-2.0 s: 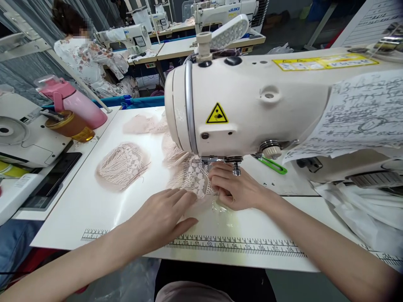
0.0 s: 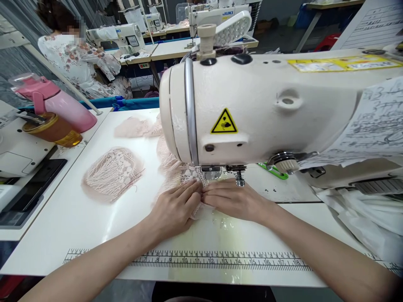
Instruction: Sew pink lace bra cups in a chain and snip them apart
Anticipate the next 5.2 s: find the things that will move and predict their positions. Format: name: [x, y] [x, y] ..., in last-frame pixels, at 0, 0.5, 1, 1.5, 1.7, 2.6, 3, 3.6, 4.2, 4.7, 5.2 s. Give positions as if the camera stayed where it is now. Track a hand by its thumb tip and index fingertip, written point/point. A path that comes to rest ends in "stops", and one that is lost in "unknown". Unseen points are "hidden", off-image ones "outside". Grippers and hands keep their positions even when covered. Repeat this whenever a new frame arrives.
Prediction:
left hand: [193, 202]/[200, 198] [197, 201]/[205, 193] [200, 199]/[205, 194] [191, 196]/[196, 190] [192, 194]/[196, 187] [194, 192]/[201, 177] [198, 193]/[204, 178] [193, 192]/[204, 181] [192, 192]/[202, 186] [194, 192]/[199, 186] [192, 191]/[204, 180]
right hand: [213, 196]/[205, 201] [213, 193]/[208, 194] [213, 188]/[210, 189] [209, 192]/[200, 194] [209, 190]/[200, 192] [216, 181]/[206, 180] [217, 180]/[207, 176] [223, 181]/[207, 178] [209, 185]/[202, 183] [208, 188]/[200, 189] [208, 187]/[201, 191]

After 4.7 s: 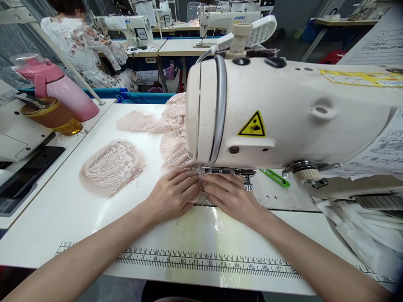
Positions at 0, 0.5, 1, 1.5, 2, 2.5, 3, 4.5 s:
left hand: [198, 192]/[203, 187] [195, 191]/[208, 181] [192, 192]/[203, 178] [196, 194]/[204, 178] [202, 195]/[206, 178] [200, 195]/[208, 179] [197, 193]/[207, 181] [195, 189]/[204, 175]
right hand: [211, 190]/[202, 190] [212, 189]/[204, 192] [208, 191]/[202, 194] [210, 190]/[204, 192] [216, 185]/[211, 183] [227, 182]/[211, 180] [220, 184]/[210, 180] [215, 187]/[204, 189]

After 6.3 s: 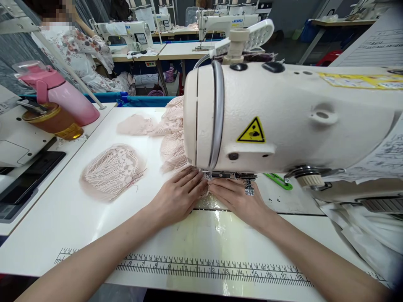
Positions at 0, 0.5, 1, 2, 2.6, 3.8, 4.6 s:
pink lace bra cup: [181, 164] [182, 164] [180, 163] [176, 162] [178, 161] [178, 160] [171, 151]
left hand: [201, 193]/[208, 182] [201, 192]/[209, 180] [195, 192]/[207, 183] [195, 189]/[203, 180] [202, 194]/[204, 181] [199, 190]/[201, 175] [193, 153]/[193, 156]
right hand: [220, 187]/[212, 187] [218, 187]/[206, 183] [213, 195]/[207, 188] [209, 193]/[207, 178] [210, 193]/[209, 180] [211, 191]/[208, 178] [222, 178]/[222, 186]

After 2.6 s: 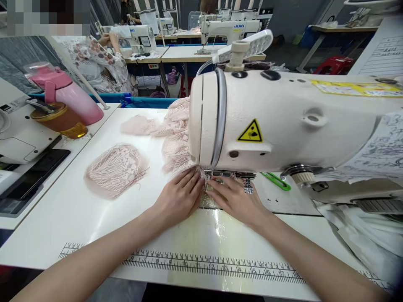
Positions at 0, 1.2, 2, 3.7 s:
pink lace bra cup: [180, 160] [180, 159] [175, 151] [182, 159]
pink lace bra cup: [117, 169] [117, 169] [117, 169] [83, 155]
left hand: [203, 192]/[205, 180] [200, 189]/[203, 174] [195, 154]/[194, 156] [75, 151]/[96, 146]
right hand: [211, 192]/[210, 180] [212, 190]/[209, 178] [222, 178]/[223, 185] [227, 172]/[224, 184]

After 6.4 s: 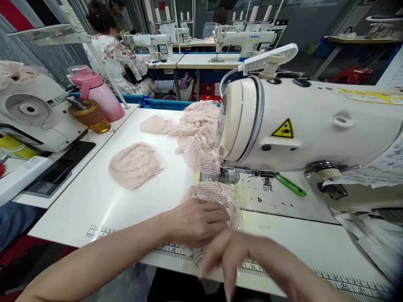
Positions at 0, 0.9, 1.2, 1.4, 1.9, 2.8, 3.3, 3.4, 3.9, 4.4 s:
pink lace bra cup: [211, 210] [214, 199] [211, 200] [210, 200] [207, 197] [204, 193] [208, 192] [207, 192] [211, 180] [215, 183]
left hand: [222, 233]/[221, 231] [222, 201]/[228, 185] [227, 198]/[231, 183] [222, 197]/[229, 183] [218, 190]/[225, 178] [218, 189]/[225, 177] [202, 236]/[206, 213] [191, 218]/[200, 211] [209, 190]/[212, 192] [213, 187]/[216, 193]

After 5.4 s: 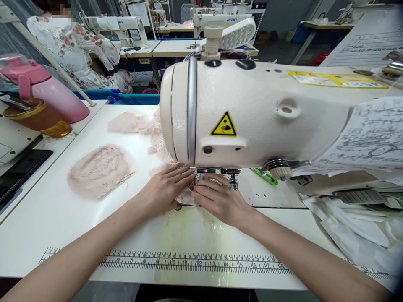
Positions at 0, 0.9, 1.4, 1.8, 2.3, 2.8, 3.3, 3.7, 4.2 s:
pink lace bra cup: [185, 186] [185, 183] [186, 182] [187, 182] [185, 180] [183, 176] [180, 173] stops
left hand: [177, 191]/[196, 177] [188, 192]/[193, 173] [193, 192]/[194, 173] [191, 191]/[198, 177] [184, 188]/[194, 181] [181, 187]/[193, 179] [183, 189]/[192, 177] [188, 192]/[192, 178] [191, 191]/[196, 177]

